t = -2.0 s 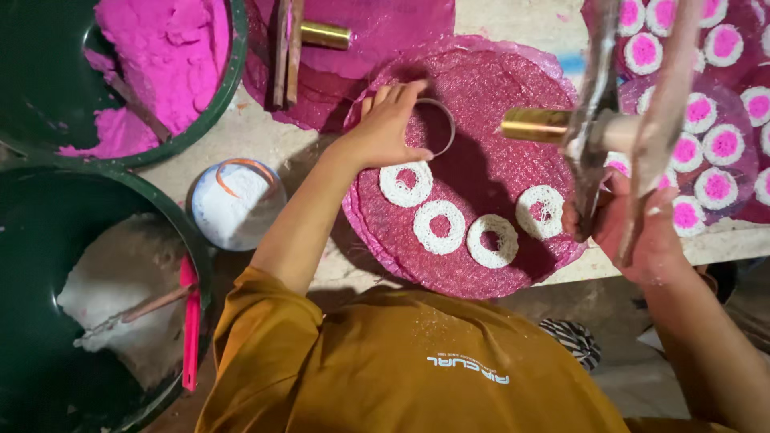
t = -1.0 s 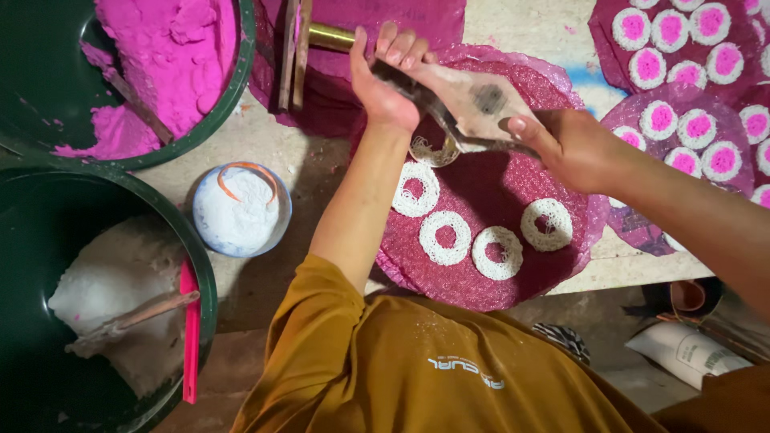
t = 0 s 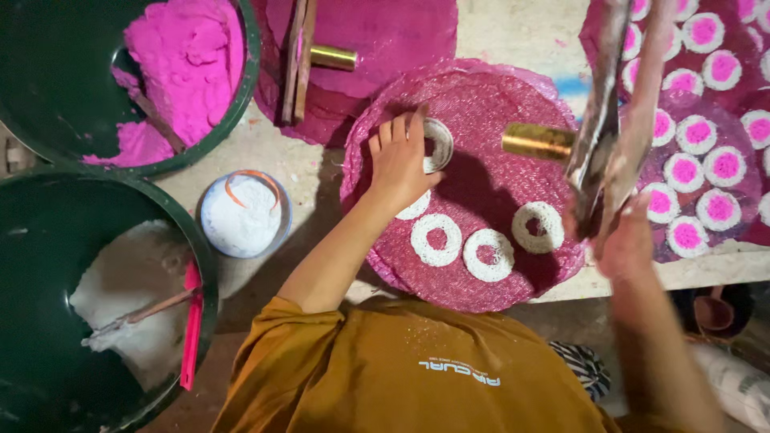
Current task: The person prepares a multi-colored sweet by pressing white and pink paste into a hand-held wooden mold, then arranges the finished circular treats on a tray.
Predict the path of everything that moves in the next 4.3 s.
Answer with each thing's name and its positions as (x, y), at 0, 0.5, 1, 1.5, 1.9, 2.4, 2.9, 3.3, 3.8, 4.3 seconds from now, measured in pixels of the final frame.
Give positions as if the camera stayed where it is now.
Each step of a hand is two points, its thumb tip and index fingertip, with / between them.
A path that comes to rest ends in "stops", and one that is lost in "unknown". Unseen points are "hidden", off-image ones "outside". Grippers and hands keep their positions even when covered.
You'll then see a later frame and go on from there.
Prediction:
wooden press with white paste: (598, 147) (658, 220) (455, 325) outside outside outside outside outside outside outside
thin white ring mold: (427, 144) (470, 190) (440, 208) stops
wooden spatula with white paste: (142, 313) (142, 313) (142, 313) (142, 313) (142, 313) (90, 323) (95, 353) (112, 366) outside outside
left hand: (442, 176)/(419, 106) (476, 227)/(470, 189) (470, 346)/(478, 287) outside outside outside outside outside outside outside
right hand: (655, 204)/(576, 201) (684, 289)/(611, 246) (533, 355)/(535, 295) outside (10, 384)/outside (58, 357)/(66, 346) (82, 369)/(71, 365) outside/(50, 410) outside outside

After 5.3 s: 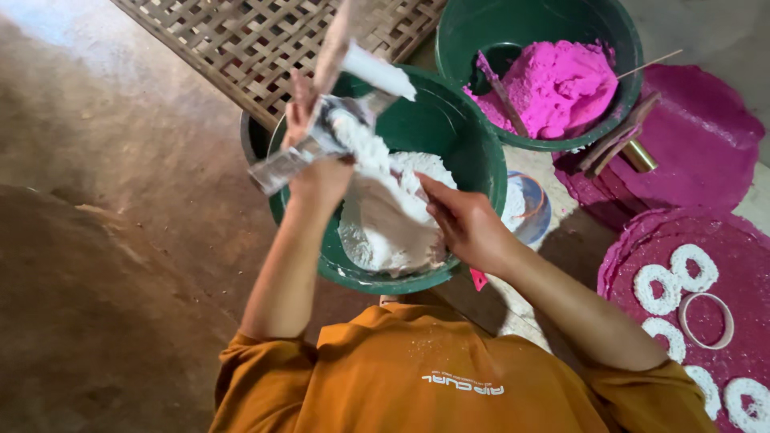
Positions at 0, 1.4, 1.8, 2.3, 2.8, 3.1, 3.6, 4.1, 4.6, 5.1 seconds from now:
wooden press with white paste: (331, 120) outside outside outside outside outside outside outside outside outside
thin white ring mold: (706, 321) (706, 321) (706, 321) (706, 321) (706, 321) (706, 321) (706, 321) (737, 292) (737, 298) (758, 301)
wooden spatula with white paste: (387, 168) (446, 204) stops
left hand: (360, 124)/(345, 112) (769, 397)/outside outside (768, 194)/outside (736, 188)/(762, 202) (766, 163)/outside outside (732, 326)/(769, 322) (713, 311)/(730, 312) (706, 326)/(761, 282)
right hand: (434, 210)/(422, 177) outside outside outside outside outside outside outside outside outside

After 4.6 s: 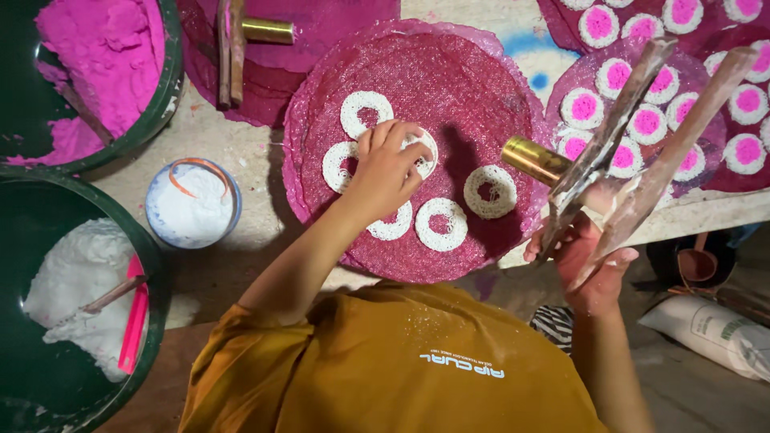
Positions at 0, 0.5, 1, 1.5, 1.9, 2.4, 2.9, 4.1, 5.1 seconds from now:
wooden press with white paste: (596, 192) (591, 197) (593, 205) (585, 199) (515, 124) (495, 113) (478, 104) (499, 242) outside
thin white ring mold: (411, 153) (413, 153) (442, 140) (459, 138) (444, 127) stops
left hand: (413, 172)/(424, 162) (416, 190)/(416, 123) (441, 181)/(442, 98) (464, 171)/(472, 132) (402, 11)/(438, 39) (408, 31)/(420, 54) (390, 9)/(406, 37) (483, 243)/(505, 194) outside
right hand: (640, 261)/(554, 209) (628, 267)/(553, 208) (628, 271)/(567, 241) (627, 261)/(556, 217) (569, 128)/(557, 183) (536, 122)/(549, 162) (516, 118)/(525, 154) (545, 307)/(551, 259) (367, 333)/(364, 328)

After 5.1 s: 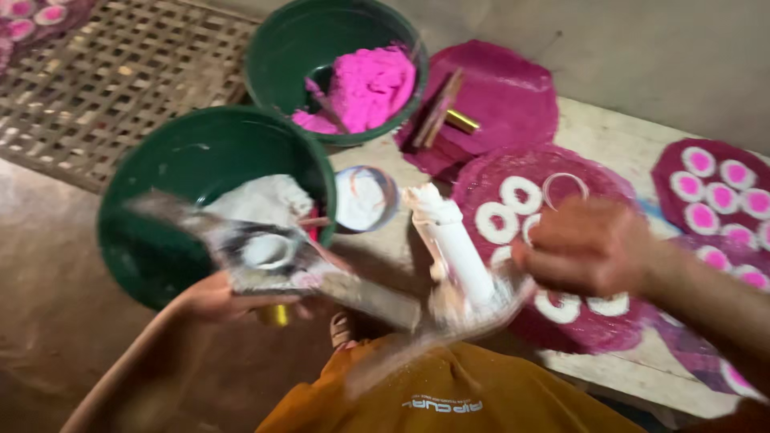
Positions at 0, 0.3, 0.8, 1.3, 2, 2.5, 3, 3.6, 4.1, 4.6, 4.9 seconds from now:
wooden press with white paste: (325, 277) (265, 231) (151, 243) (148, 228) (54, 248) (67, 239) (139, 225) (187, 221) (185, 210) (93, 198) (115, 181)
wooden spatula with white paste: (310, 223) (290, 222) (261, 220) (257, 189) (220, 213) (241, 221) (266, 229) (225, 227) (216, 216) (236, 216) (204, 210)
left hand: (307, 291)/(336, 284) (281, 272)/(295, 267) (169, 265)/(164, 243) (154, 263)/(168, 246) (104, 254)/(71, 231) (103, 219)/(22, 207) (163, 218)/(115, 188) (210, 233)/(195, 193) (177, 203)/(176, 171) (137, 191)/(83, 155) (139, 173)/(90, 146)
right hand: (515, 255)/(517, 249) (335, 153)/(312, 132) (284, 225)/(273, 217) (267, 196)/(248, 184) (250, 218)/(226, 203) (234, 249)/(237, 248) (280, 220)/(280, 221) (253, 235)/(229, 217) (251, 225)/(231, 212) (273, 228)/(261, 220) (227, 230)/(190, 198)

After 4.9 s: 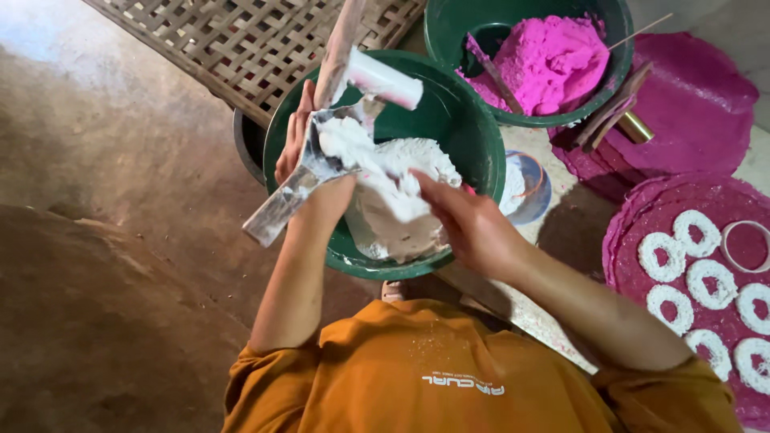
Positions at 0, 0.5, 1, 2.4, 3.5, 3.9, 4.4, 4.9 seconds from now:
wooden press with white paste: (337, 135) (337, 113) (650, 243) outside outside outside outside outside
wooden spatula with white paste: (391, 178) (389, 175) (401, 220) stops
round pink mesh tray: (700, 283) (700, 283) (700, 283) (630, 270) outside stops
left hand: (357, 131)/(328, 95) (333, 105)/(315, 69) (505, 275)/(536, 245) (605, 173)/(607, 167) outside (702, 122)/(726, 132) (704, 125)/(722, 140) (703, 150)/(720, 161)
right hand: (435, 213)/(415, 173) (445, 209)/(426, 179) (687, 207)/(613, 124) outside outside outside/(764, 293) outside outside

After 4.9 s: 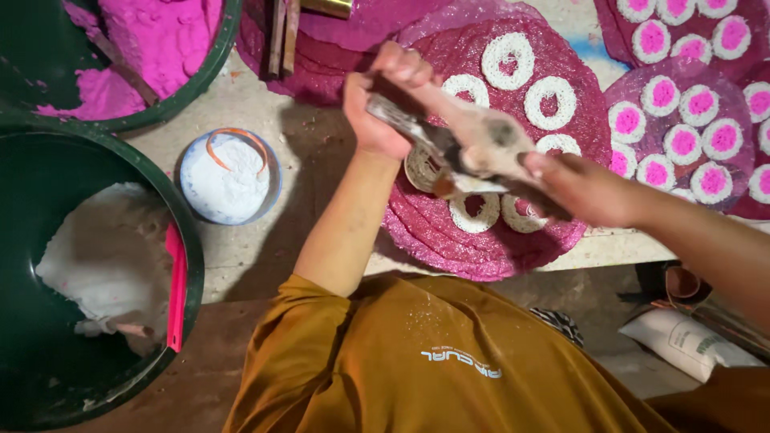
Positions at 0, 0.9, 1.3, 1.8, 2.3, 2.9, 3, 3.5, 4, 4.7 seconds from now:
wooden press with white paste: (472, 147) (522, 50) outside (404, 2) stops
thin white ring mold: (430, 166) (333, 198) (322, 257) hidden hidden (317, 261) stops
wooden press with pink paste: (289, 24) (289, 24) (289, 24) (303, 26) (316, 239) outside outside hidden outside outside
left hand: (363, 65)/(383, 70) (351, 226)/(307, 153) (341, 276)/(317, 218) (329, 273)/(330, 246) (343, 226)/(287, 171) (400, 400)/(412, 366) (395, 417)/(424, 375) outside/(240, 371) (130, 302)/(118, 281) (83, 314)/(64, 298)
right hand: (536, 157)/(539, 205) (524, 105)/(510, 117) (391, 19)/(423, 28) (319, 29)/(345, 25) (420, 205)/(422, 161) outside/(495, 395) outside/(490, 426) (428, 258)/(432, 258) (115, 51)/(104, 29) (164, 25)/(170, 16)

